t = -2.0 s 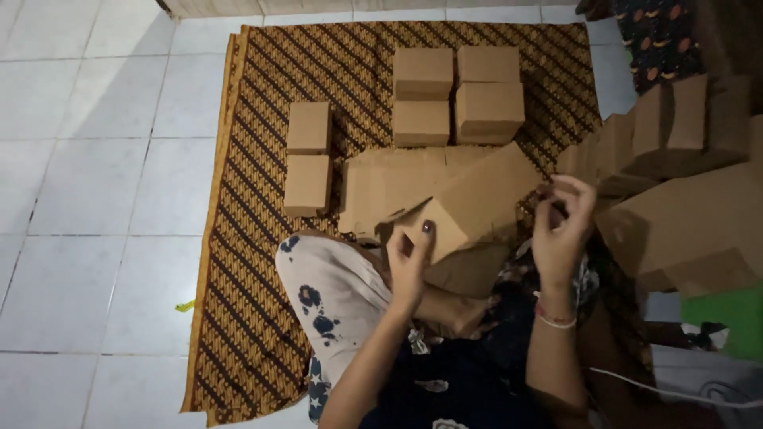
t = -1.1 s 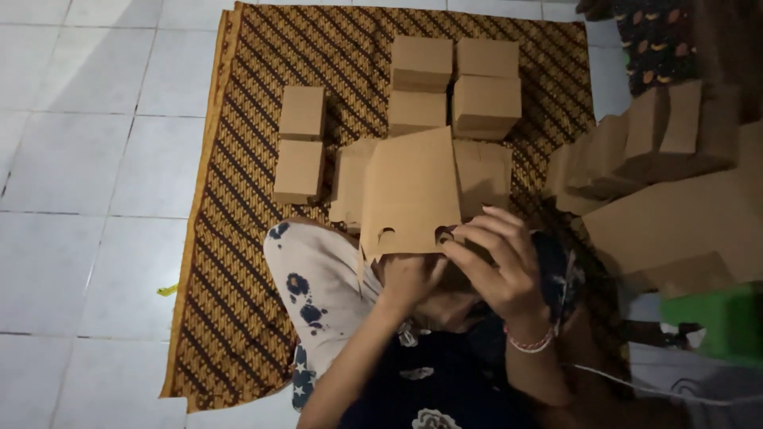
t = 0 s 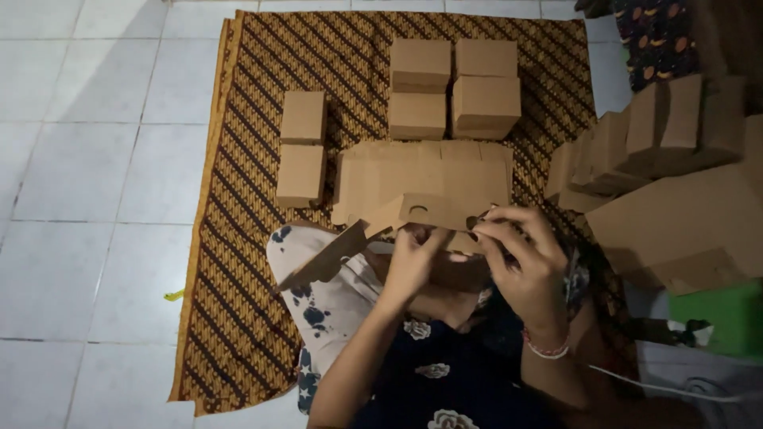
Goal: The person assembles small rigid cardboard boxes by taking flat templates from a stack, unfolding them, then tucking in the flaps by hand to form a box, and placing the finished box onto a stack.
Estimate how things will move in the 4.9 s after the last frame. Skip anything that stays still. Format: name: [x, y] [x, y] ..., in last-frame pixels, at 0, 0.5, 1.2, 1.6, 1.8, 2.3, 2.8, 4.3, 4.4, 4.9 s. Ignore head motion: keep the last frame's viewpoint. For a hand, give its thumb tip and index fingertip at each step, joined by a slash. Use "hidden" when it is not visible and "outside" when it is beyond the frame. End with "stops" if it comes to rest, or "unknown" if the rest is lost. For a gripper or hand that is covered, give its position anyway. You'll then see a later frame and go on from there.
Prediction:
brown cardboard box template: [408, 217] [404, 222] [408, 216] [416, 218] [418, 217] [418, 216] [418, 213] [467, 258] [468, 257] [456, 236]
left hand: [453, 225]/[455, 239] [478, 232]/[469, 249] [470, 260]/[456, 255] [486, 256]/[474, 250] [482, 255]/[469, 250] [485, 254]/[470, 249] [471, 243]/[470, 233] [419, 220]/[453, 239] [428, 232]/[442, 234] [423, 229]/[429, 217]
right hand: [477, 225]/[474, 228] [481, 224]/[480, 225] [490, 226]/[486, 228] [501, 227]/[498, 229] [498, 227]/[497, 229] [499, 228]/[492, 232] [496, 232]/[488, 226] [512, 237]/[497, 240] [513, 233]/[501, 237] [498, 217]/[494, 217]

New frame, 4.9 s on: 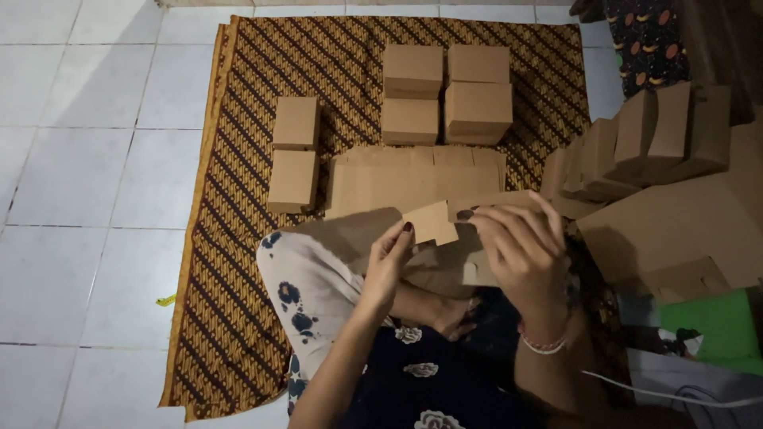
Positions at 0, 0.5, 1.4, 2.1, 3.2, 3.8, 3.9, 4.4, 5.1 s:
brown cardboard box template: [439, 238] [418, 224] [406, 233] [410, 233] [401, 236] [427, 256] [428, 256] [421, 242] [422, 241]
left hand: [408, 231]/[416, 219] [437, 227]/[432, 224] [426, 250]/[425, 235] [428, 244]/[434, 229] [441, 246]/[430, 243] [436, 257]/[432, 247] [427, 250]/[428, 247] [407, 230]/[411, 251] [402, 244]/[399, 259]
right hand: [477, 219]/[473, 220] [452, 213]/[454, 212] [443, 218]/[445, 220] [446, 224]/[445, 227] [407, 269]/[405, 261] [437, 225]/[437, 226] [438, 224]/[436, 225] [436, 227]/[432, 227] [443, 219]/[442, 220]

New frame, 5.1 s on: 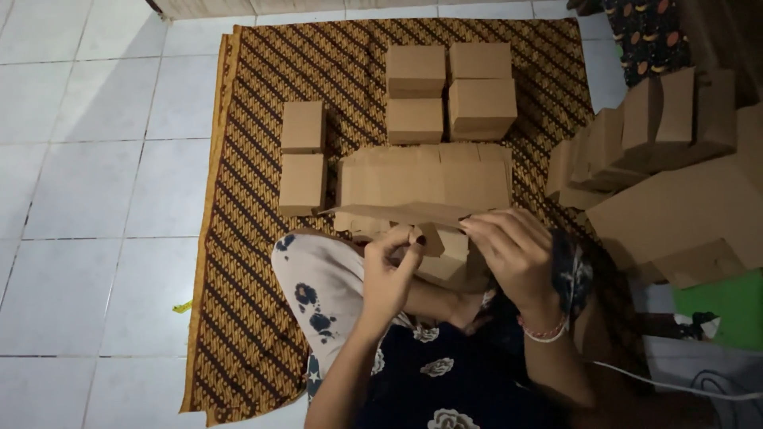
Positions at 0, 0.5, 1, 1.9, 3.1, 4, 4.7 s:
brown cardboard box template: [444, 241] [440, 230] [440, 231] [434, 227] [440, 223] [432, 234] [440, 235]
left hand: [424, 244]/[421, 260] [435, 241]/[439, 228] [437, 239]/[438, 217] [441, 243]/[441, 217] [454, 247]/[439, 213] [448, 252]/[439, 217] [381, 246]/[385, 234]
right hand: [464, 218]/[463, 219] [469, 217]/[475, 218] [461, 219]/[469, 219] [457, 220]/[466, 219] [457, 224]/[459, 221] [475, 216]/[474, 218] [504, 197]/[502, 200]

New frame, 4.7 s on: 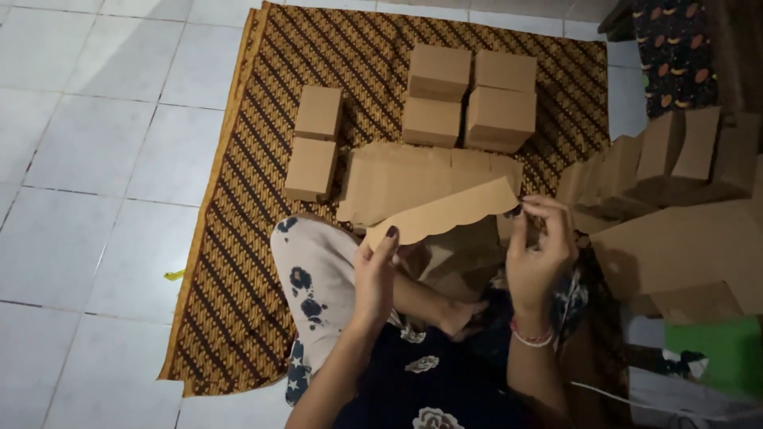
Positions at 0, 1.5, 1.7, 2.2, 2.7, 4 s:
brown cardboard box template: [453, 232] [419, 246] [414, 247] [424, 241] stops
left hand: [392, 235]/[396, 225] [446, 246]/[447, 231] [449, 241]/[451, 238] [439, 237]/[448, 240] [434, 230]/[441, 231] [447, 233]/[449, 227]
right hand: [524, 203]/[522, 206] [436, 224]/[441, 226] [443, 216]/[446, 218] [447, 216]/[453, 215] [450, 218]/[458, 220] [454, 220]/[460, 222]

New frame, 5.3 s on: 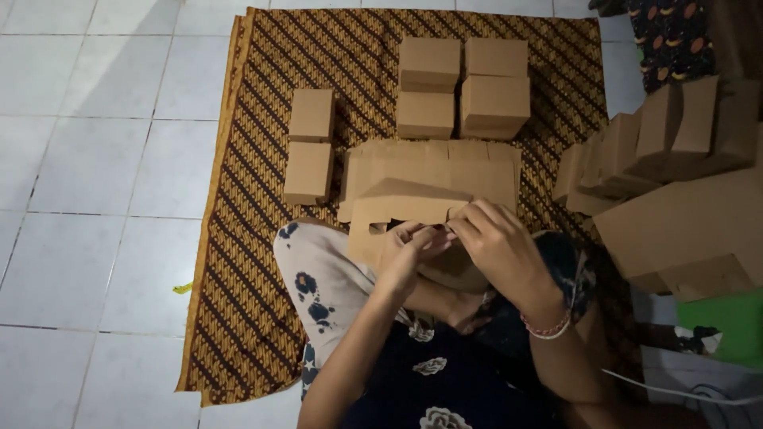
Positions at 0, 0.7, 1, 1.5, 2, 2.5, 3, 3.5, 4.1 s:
brown cardboard box template: [420, 229] [422, 230] [431, 242] [440, 242] [424, 230] [416, 228] [416, 221] [424, 225] [425, 229]
left hand: [442, 229]/[444, 229] [430, 224]/[441, 231] [435, 227]/[440, 216] [417, 228]/[431, 219] [388, 218]/[414, 233] [410, 206]/[422, 218] [422, 234]/[421, 218] [403, 217]/[410, 251] [410, 207]/[424, 234]
right hand: [450, 225]/[455, 224] [454, 222]/[456, 222] [460, 207]/[467, 211] [492, 197]/[494, 208] [506, 212]/[493, 220] [477, 228]/[482, 218] [467, 208]/[461, 183] [476, 204]/[463, 198] [460, 214]/[450, 216]

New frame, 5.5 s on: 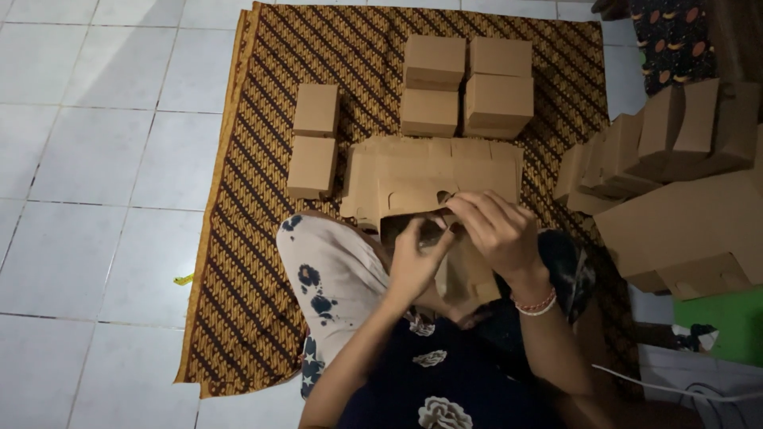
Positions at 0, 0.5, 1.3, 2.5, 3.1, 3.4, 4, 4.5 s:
left hand: [454, 232]/[444, 227] [437, 220]/[447, 229] [438, 212]/[447, 231] [436, 212]/[442, 227] [435, 217]/[443, 219] [437, 215]/[444, 215] [403, 198]/[408, 214] [377, 216]/[395, 214]
right hand: [452, 199]/[453, 201] [455, 198]/[456, 198] [455, 199]/[455, 199] [454, 203]/[455, 205] [455, 203]/[455, 204] [458, 202]/[456, 203] [479, 211]/[465, 190] [476, 222]/[485, 187]

